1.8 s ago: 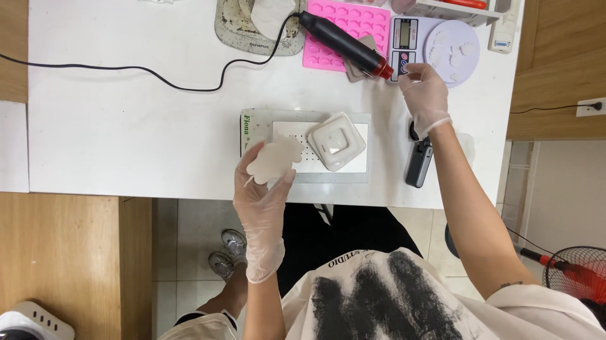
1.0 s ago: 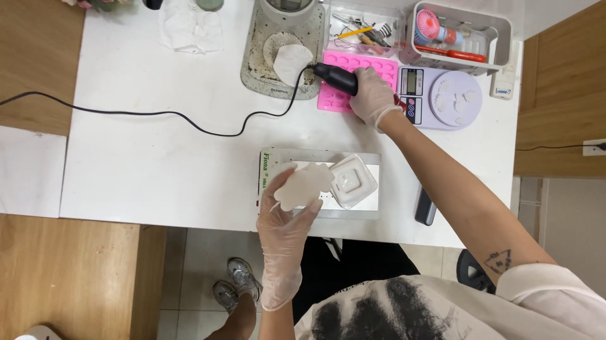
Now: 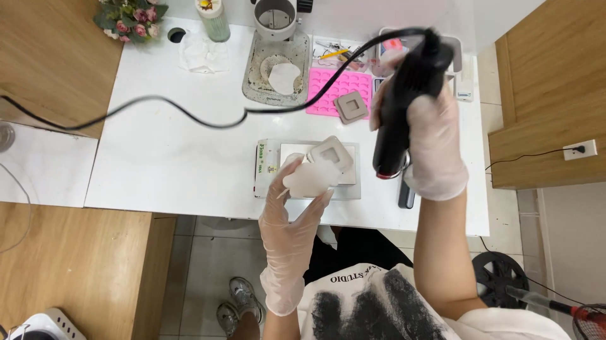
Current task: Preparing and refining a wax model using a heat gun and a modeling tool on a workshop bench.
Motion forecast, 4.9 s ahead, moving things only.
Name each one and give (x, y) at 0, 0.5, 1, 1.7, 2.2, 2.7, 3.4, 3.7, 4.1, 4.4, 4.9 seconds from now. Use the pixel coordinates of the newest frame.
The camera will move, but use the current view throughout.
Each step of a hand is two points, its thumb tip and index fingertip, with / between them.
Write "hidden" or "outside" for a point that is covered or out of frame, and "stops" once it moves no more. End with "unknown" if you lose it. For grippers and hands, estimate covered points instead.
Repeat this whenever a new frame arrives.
black heat gun with red nozzle: (409, 99) (404, 141) (433, 118) (370, 79) (359, 84) (361, 87) (363, 91) (363, 90) stops
white cloud-shaped wax piece: (312, 178) (315, 185) (318, 175) (311, 147) (320, 146) stops
left hand: (328, 196)/(299, 163) (329, 199)/(302, 167) (331, 187)/(311, 159) (301, 146)/(312, 145) (327, 157)/(309, 135) stops
right hand: (423, 100)/(400, 65) (388, 140)/(409, 103) (508, 111)/(444, 81) (424, 36)/(386, 47) (396, 36)/(369, 50) (390, 37)/(367, 52) (402, 49)/(369, 54) (404, 51)/(370, 53) (398, 39)/(368, 52) (398, 38)/(365, 54) (395, 39)/(362, 55)

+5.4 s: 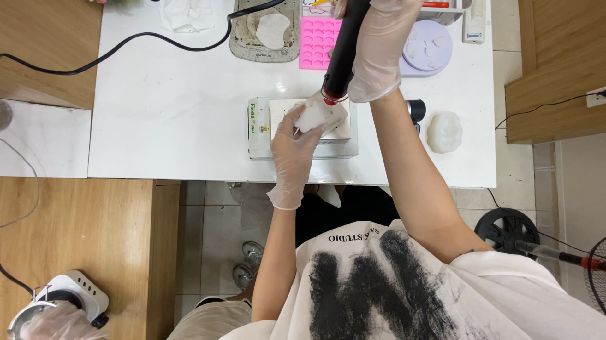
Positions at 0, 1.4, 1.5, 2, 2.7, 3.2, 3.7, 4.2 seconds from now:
black heat gun with red nozzle: (347, 42) (343, 44) (343, 44) (341, 41) (348, 25) (346, 34) (350, 31) (338, 14)
white cloud-shaped wax piece: (314, 115) (313, 116) (313, 116) (313, 114) (313, 121) (317, 104) (320, 95) (319, 94)
left hand: (322, 127)/(304, 106) (322, 128)/(304, 107) (323, 127)/(304, 107) (322, 126)/(303, 105) (320, 132)/(303, 106) (324, 117)/(311, 91) (330, 106)/(318, 80) (328, 104)/(312, 78)
right hand: outside/(345, 8) outside/(345, 7) outside/(345, 9) outside/(335, 11) (303, 36)/(312, 15) (304, 58)/(309, 39) (303, 52)/(311, 35) (345, 96)/(336, 81)

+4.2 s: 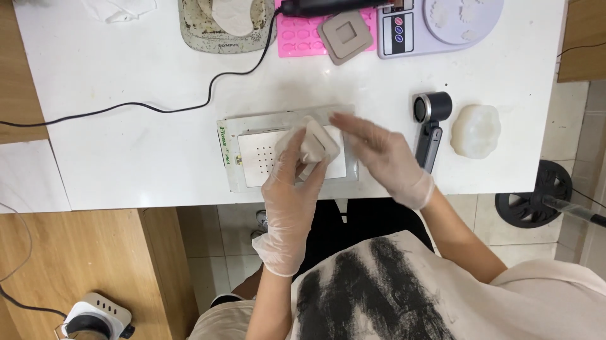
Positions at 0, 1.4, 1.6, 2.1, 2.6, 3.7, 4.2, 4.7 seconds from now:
left hand: (324, 160)/(301, 124) (311, 152)/(293, 135) (305, 150)/(291, 137) (309, 146)/(295, 139) (308, 148)/(298, 139) (302, 151)/(307, 138) (289, 154)/(299, 137) (322, 162)/(287, 121)
right hand: (348, 135)/(336, 110) (335, 163)/(322, 136) (338, 162)/(324, 135) (335, 165)/(322, 135) (320, 173)/(323, 136) (314, 175)/(326, 133) (309, 172)/(319, 124) (310, 166)/(318, 122)

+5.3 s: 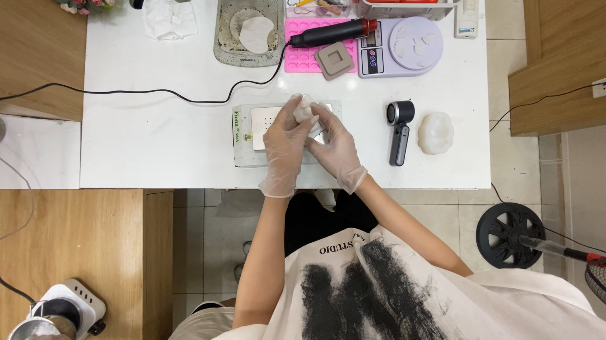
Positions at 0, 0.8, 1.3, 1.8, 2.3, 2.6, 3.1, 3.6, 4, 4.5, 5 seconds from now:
black heat gun with red nozzle: (332, 33) (332, 33) (332, 33) (332, 33) (332, 26) (334, 25) (327, 15) (347, 30) (381, 15) outside outside
left hand: (314, 119)/(301, 96) (315, 119)/(299, 96) (312, 115)/(294, 98) (312, 121)/(293, 101) (314, 123)/(294, 105) (315, 125)/(295, 107) (316, 123)/(286, 99) (318, 135)/(287, 108) (317, 125)/(290, 101) (328, 128)/(292, 99) (325, 119)/(288, 83)
right hand: (304, 140)/(314, 106) (309, 136)/(314, 105) (312, 137)/(314, 104) (325, 120)/(326, 94) (328, 45)/(328, 19) (314, 52)/(306, 23) (307, 37)/(291, 5) (330, 58)/(337, 12) (353, 31)/outside outside outside

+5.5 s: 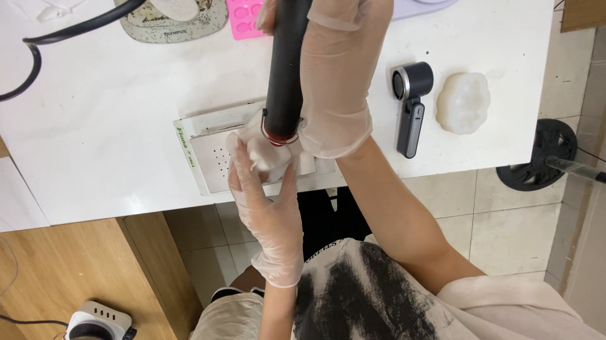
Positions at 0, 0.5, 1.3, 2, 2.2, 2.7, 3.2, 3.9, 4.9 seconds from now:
black heat gun with red nozzle: (287, 57) (298, 57) (292, 60) (298, 62) (298, 63) (299, 60) (301, 56) (298, 52) (304, 54)
left hand: (291, 163)/(238, 139) (263, 164)/(238, 144) (271, 166)/(251, 153) (272, 167)/(252, 154) (271, 168)/(251, 154) (272, 162)/(246, 143) stops
right hand: outside/(278, 22) outside/(292, 10) outside/(292, 16) (323, 17)/(298, 24) (330, 16)/(303, 24) (347, 12)/(310, 25) (347, 32)/(335, 20) (334, 41)/(340, 24) (347, 31)/(357, 9)

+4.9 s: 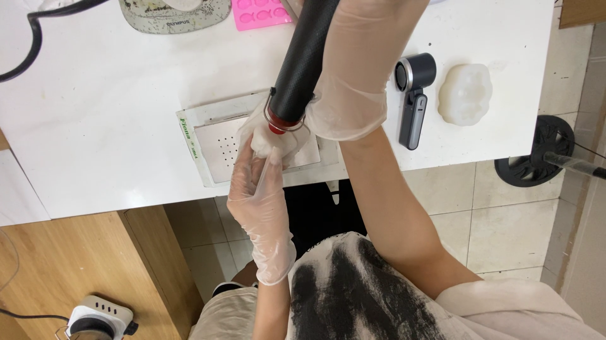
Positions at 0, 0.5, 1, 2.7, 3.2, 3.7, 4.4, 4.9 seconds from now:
black heat gun with red nozzle: (306, 47) outside outside outside stops
yellow modeling tool with white tips: hidden hidden hidden hidden (297, 62) (301, 73) (321, 103) (307, 175)
left hand: (275, 155)/(252, 135) (278, 155)/(254, 135) (284, 167)/(254, 147) (281, 168)/(242, 138) (287, 166)/(243, 136) (284, 166)/(246, 139) (281, 165)/(240, 138) (278, 162)/(241, 137)

